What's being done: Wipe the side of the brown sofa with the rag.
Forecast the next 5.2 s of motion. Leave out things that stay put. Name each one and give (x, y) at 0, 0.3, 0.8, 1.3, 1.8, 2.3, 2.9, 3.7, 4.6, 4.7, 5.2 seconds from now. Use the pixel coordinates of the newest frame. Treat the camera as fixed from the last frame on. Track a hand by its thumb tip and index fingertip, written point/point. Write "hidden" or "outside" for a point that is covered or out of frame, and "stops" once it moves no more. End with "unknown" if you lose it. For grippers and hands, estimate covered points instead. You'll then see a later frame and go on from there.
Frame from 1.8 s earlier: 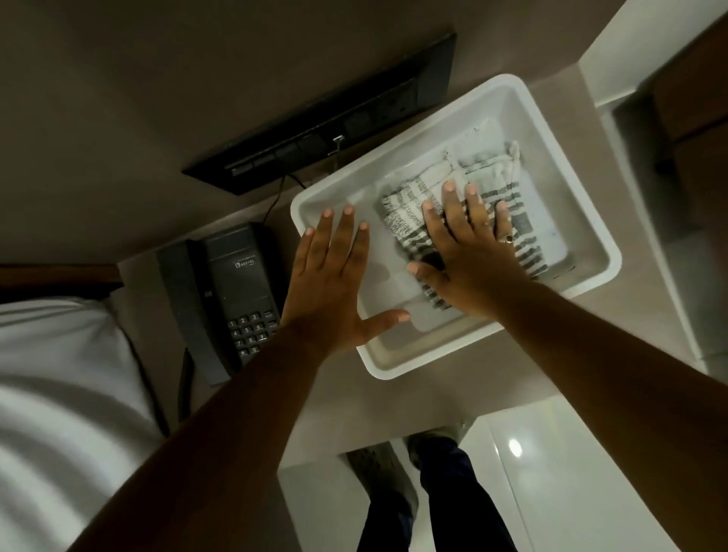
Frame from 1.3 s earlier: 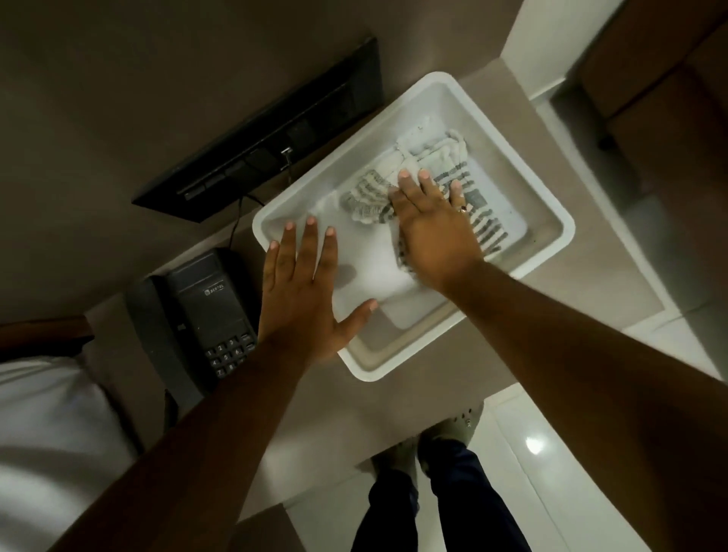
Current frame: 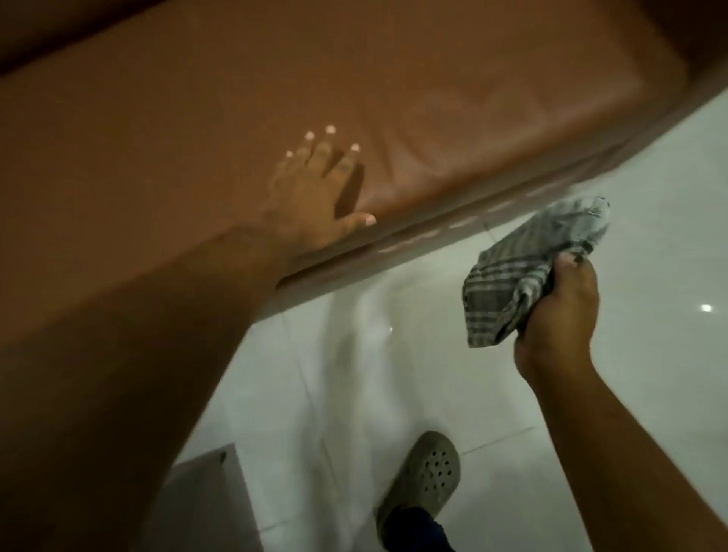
checkered rag: (530, 264) (559, 250) (517, 195) (583, 167) (519, 196) (567, 187) (594, 164) (548, 183) (413, 250) (449, 231) (413, 238)
left hand: (375, 213)/(353, 140) (545, 149)/(569, 72) (548, 144)/(570, 70) (555, 144)/(572, 70) (553, 142)/(571, 68) (553, 142)/(562, 74) (554, 142)/(568, 70) (551, 143)/(566, 73) (439, 190)/(457, 128) stops
right hand: (559, 259)/(541, 242) (590, 247)/(574, 238) (531, 192)/(537, 183) (588, 158)/(591, 157) (528, 184)/(532, 189) (577, 183)/(573, 179) (597, 156)/(599, 158) (547, 176)/(556, 182) (422, 239)/(418, 246) (449, 224)/(453, 233) (395, 232)/(418, 230)

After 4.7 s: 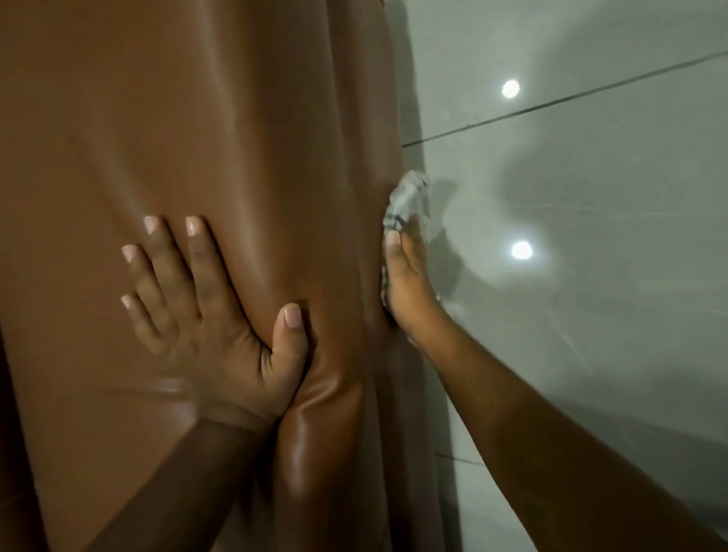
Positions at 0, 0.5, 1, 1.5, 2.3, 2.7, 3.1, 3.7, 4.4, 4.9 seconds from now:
checkered rag: (400, 222) (387, 311) (391, 347) (395, 309) (368, 100) outside outside outside outside hidden
left hand: (288, 285)/(183, 221) (289, 285)/(181, 219) (290, 287)/(183, 215) (297, 291)/(200, 220) (274, 110)/outside outside outside outside outside outside
right hand: (386, 227)/(407, 211) (367, 342)/(375, 296) (366, 391)/(378, 357) (383, 350)/(380, 310) unknown

